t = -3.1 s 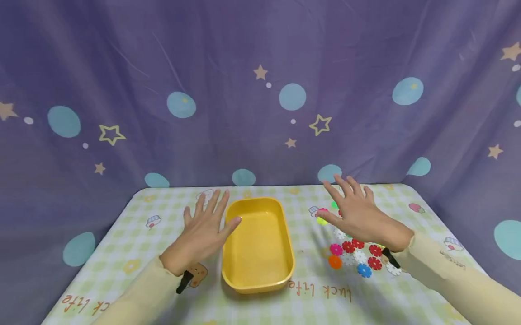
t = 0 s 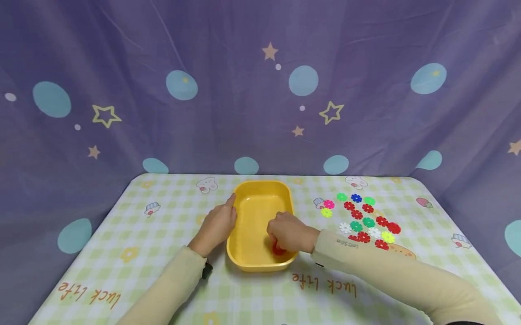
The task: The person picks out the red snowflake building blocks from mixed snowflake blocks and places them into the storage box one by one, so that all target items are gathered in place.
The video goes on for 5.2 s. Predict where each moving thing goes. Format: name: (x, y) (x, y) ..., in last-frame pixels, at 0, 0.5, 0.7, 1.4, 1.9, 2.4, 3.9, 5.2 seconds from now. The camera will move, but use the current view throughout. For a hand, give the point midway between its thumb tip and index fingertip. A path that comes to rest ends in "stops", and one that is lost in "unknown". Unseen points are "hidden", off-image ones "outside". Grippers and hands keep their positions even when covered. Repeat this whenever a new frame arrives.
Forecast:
red snowflake block: (353, 238) (353, 238) (353, 238) (350, 237) (350, 238) (304, 221) (278, 234) (278, 234)
right hand: (273, 242) (334, 224) (345, 241) (341, 241) (341, 240) (295, 225) (326, 225) (353, 237)

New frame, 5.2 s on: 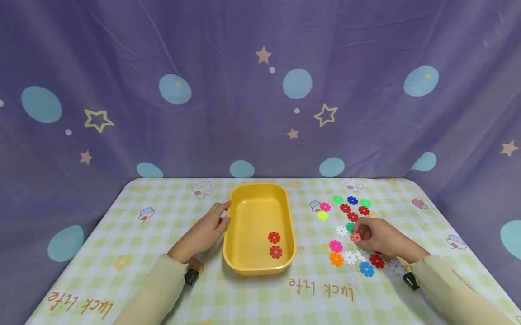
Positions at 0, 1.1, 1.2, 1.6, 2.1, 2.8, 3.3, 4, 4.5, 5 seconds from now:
red snowflake block: (357, 237) (280, 228) (273, 226) stops
red snowflake block: (353, 217) (353, 217) (353, 217) (353, 217) (353, 217) (352, 215) (350, 214) (344, 216) (327, 208) (277, 212)
right hand: (349, 240) (274, 230) (267, 229) (268, 226) (267, 216) (344, 217) (341, 216) (335, 218) (318, 212) (270, 215)

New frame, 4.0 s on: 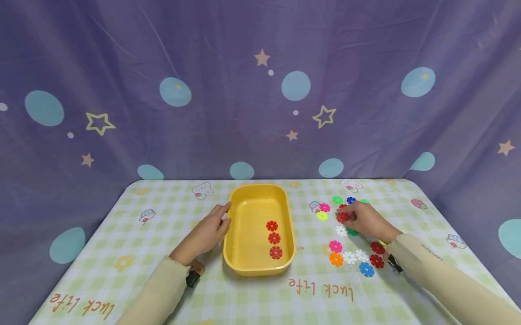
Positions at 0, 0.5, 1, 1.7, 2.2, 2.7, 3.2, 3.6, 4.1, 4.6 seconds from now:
red snowflake block: (343, 217) (326, 208) (276, 212) (268, 213) stops
red snowflake block: (343, 208) (343, 208) (343, 208) (343, 208) (343, 208) (343, 208) (344, 207) (340, 207) (328, 209) (322, 206)
right hand: (334, 219) (317, 212) (269, 216) (263, 215) (270, 194) (329, 202) (338, 209) (334, 209) (326, 210) (318, 210)

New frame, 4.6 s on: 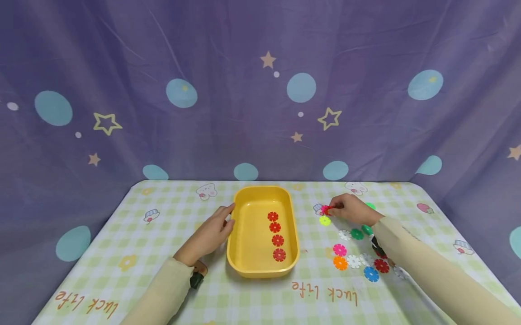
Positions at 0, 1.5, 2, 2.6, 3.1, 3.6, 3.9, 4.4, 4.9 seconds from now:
red snowflake block: (326, 209) (329, 218) (328, 218) (328, 223) (312, 209) (274, 205) (268, 206) (268, 207) (272, 208)
neon yellow snowflake block: (325, 220) (321, 223) (319, 224) stops
right hand: (322, 213) (323, 222) (322, 222) (321, 227) (306, 212) (268, 208) (262, 207) (266, 208) (271, 195)

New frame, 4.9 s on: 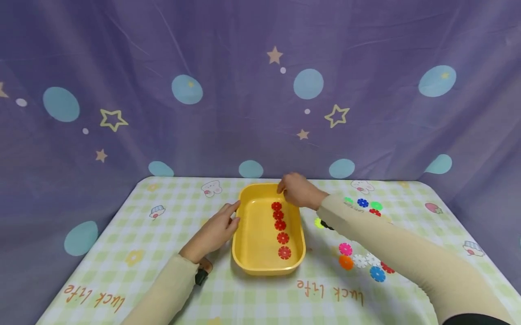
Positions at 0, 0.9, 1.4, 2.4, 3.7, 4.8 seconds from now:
red snowflake block: hidden (389, 251) (393, 254) (388, 254) (266, 251) (260, 255)
right hand: (276, 194) (380, 253) (386, 257) (382, 257) (257, 252) (332, 231)

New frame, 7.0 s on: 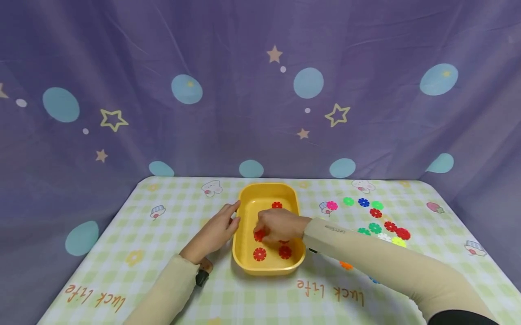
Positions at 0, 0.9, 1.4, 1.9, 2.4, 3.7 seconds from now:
red snowflake block: (402, 233) (403, 232) (403, 231) (403, 230) (402, 232) (396, 223)
right hand: (252, 240) (367, 223) (393, 234) (393, 233) (393, 236) (384, 224)

